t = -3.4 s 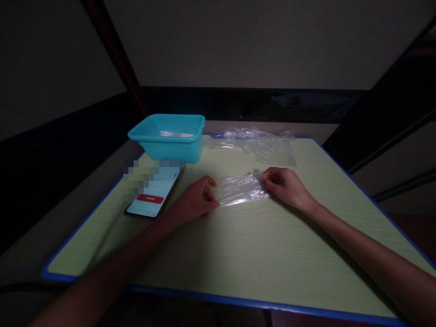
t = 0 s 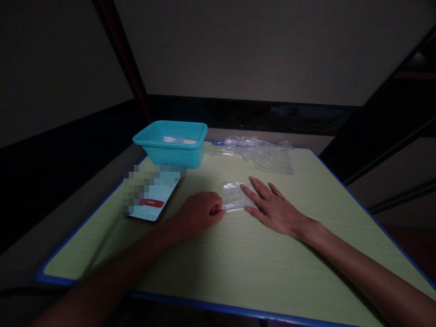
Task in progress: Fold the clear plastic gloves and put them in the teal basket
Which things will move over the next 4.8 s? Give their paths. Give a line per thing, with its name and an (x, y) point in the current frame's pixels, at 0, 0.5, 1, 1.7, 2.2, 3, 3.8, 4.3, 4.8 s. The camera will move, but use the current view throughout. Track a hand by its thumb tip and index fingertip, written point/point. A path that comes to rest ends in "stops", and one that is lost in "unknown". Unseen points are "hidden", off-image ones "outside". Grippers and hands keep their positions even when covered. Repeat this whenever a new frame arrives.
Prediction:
clear plastic glove: (238, 197) (248, 199) (230, 194) (243, 195) (245, 195) (249, 194) (247, 195) (248, 198) (244, 203)
left hand: (220, 211)/(213, 217) (254, 207)/(253, 191) (278, 207)/(254, 183) (250, 208)/(233, 185) (243, 207)/(229, 186) (239, 208)/(234, 184) (239, 209)/(240, 205) (229, 207)/(236, 208) (210, 199)/(225, 196)
right hand: (244, 209)/(241, 187) (247, 208)/(245, 185) (254, 206)/(243, 185) (244, 208)/(248, 184) (248, 208)/(255, 183) (269, 208)/(260, 197) (264, 204)/(263, 206) (266, 206)/(269, 212) (245, 230)/(247, 237)

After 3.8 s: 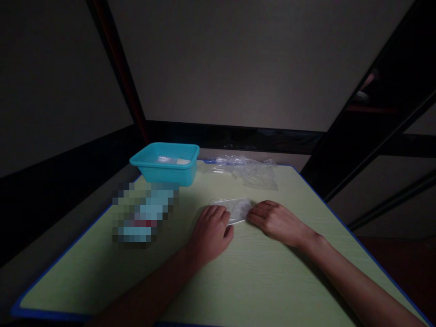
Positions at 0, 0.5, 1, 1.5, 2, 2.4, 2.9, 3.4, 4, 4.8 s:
clear plastic glove: (236, 211) (236, 214) (232, 219) (231, 217) (230, 218) (234, 225) (233, 226) (234, 226) (233, 225) (231, 222)
left hand: (229, 226)/(230, 221) (219, 224)/(226, 224) (201, 216)/(215, 212) (225, 240)/(229, 247) (229, 236)/(227, 250) (220, 237)/(224, 247) (229, 252)/(229, 258) (227, 253)/(229, 260) (231, 251)/(230, 255) (227, 247)/(232, 245)
right hand: (252, 220)/(251, 221) (253, 221)/(256, 227) (233, 246)/(236, 253) (230, 249)/(233, 253) (233, 251)/(241, 255) (253, 228)/(254, 235) (255, 249)/(253, 254) (252, 240)/(259, 248) (256, 243)/(258, 251) (244, 238)/(255, 244)

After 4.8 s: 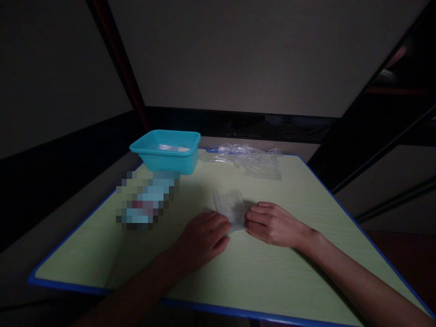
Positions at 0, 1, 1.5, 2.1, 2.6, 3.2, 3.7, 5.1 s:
clear plastic glove: (231, 210) (250, 226) (239, 237) (238, 238) (238, 236) (239, 227) (238, 222) (239, 215)
left hand: (226, 233)/(231, 232) (232, 248)/(232, 262) (216, 244)/(207, 260) (225, 205)/(224, 203) (227, 205)/(223, 201) (234, 215)/(236, 211) (232, 213)/(230, 212) (226, 208)/(228, 206)
right hand: (243, 225)/(254, 231) (264, 205)/(268, 213) (237, 209)/(245, 210) (237, 210)/(245, 212) (238, 205)/(243, 215) (241, 199)/(246, 208) (239, 202)/(245, 206) (242, 210)/(241, 204)

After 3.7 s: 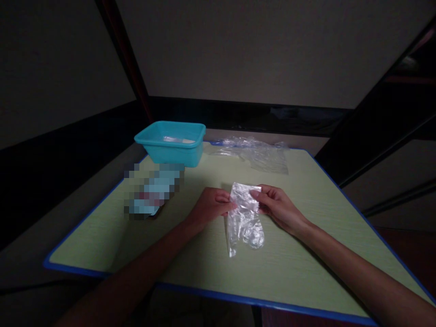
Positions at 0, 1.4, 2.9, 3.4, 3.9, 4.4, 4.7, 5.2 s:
clear plastic glove: (245, 214) (246, 208) (248, 204) (248, 203) (248, 201) (260, 183) (237, 201) (237, 200)
left hand: (238, 206)/(236, 205) (233, 200)/(235, 199) (241, 198)/(239, 197) (239, 204)/(239, 200) (238, 201)/(234, 192) (235, 189)/(237, 189) (234, 189)/(234, 185) (232, 195)/(229, 178)
right hand: (247, 195)/(252, 199) (249, 203)/(249, 197) (251, 197)/(256, 197) (251, 196)/(255, 197) (252, 195)/(254, 195) (266, 185)/(269, 185) (250, 217)/(239, 222) (261, 212)/(244, 206)

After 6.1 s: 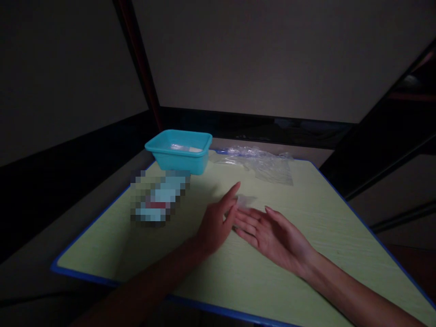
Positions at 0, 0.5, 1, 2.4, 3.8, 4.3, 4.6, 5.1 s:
clear plastic glove: (243, 203) (248, 204) (251, 205) (215, 208) (215, 223) (213, 224) (215, 224) (217, 223)
left hand: (235, 206)/(241, 183) (249, 231)/(262, 213) (260, 256)/(269, 229) (204, 200)/(205, 197) (211, 205)/(211, 200) (211, 204)/(214, 206) (213, 205)/(216, 206) (216, 203)/(218, 204)
right hand: (264, 207)/(244, 210) (264, 199)/(253, 205) (260, 203)/(257, 207) (214, 205)/(218, 191) (214, 222)/(213, 189) (214, 223)/(212, 188) (214, 222)/(213, 188) (216, 218)/(215, 189)

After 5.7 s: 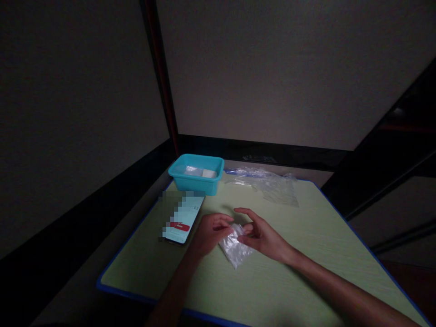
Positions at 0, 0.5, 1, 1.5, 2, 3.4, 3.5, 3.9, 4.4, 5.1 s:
clear plastic glove: (236, 245) (235, 244) (234, 226) (239, 218) (254, 178) (249, 207) (249, 208) (247, 211) (244, 213) (244, 205)
teal plastic basket: (197, 174) (197, 174) (197, 174) (201, 173) (221, 178) (241, 195) (241, 195) (241, 195) (242, 196) (237, 192)
left hand: (233, 231)/(234, 222) (231, 228)/(231, 216) (204, 183)/(196, 183) (198, 176)/(195, 178) (207, 181)/(203, 182) (218, 188)/(214, 190) stops
right hand: (236, 241)/(233, 212) (239, 241)/(235, 235) (240, 228)/(233, 216) (243, 216)/(237, 209) (261, 178)/(252, 171) (251, 202)/(238, 211) (247, 201)/(239, 210) (254, 211)/(239, 213) (252, 213)/(230, 212) (253, 203)/(238, 206)

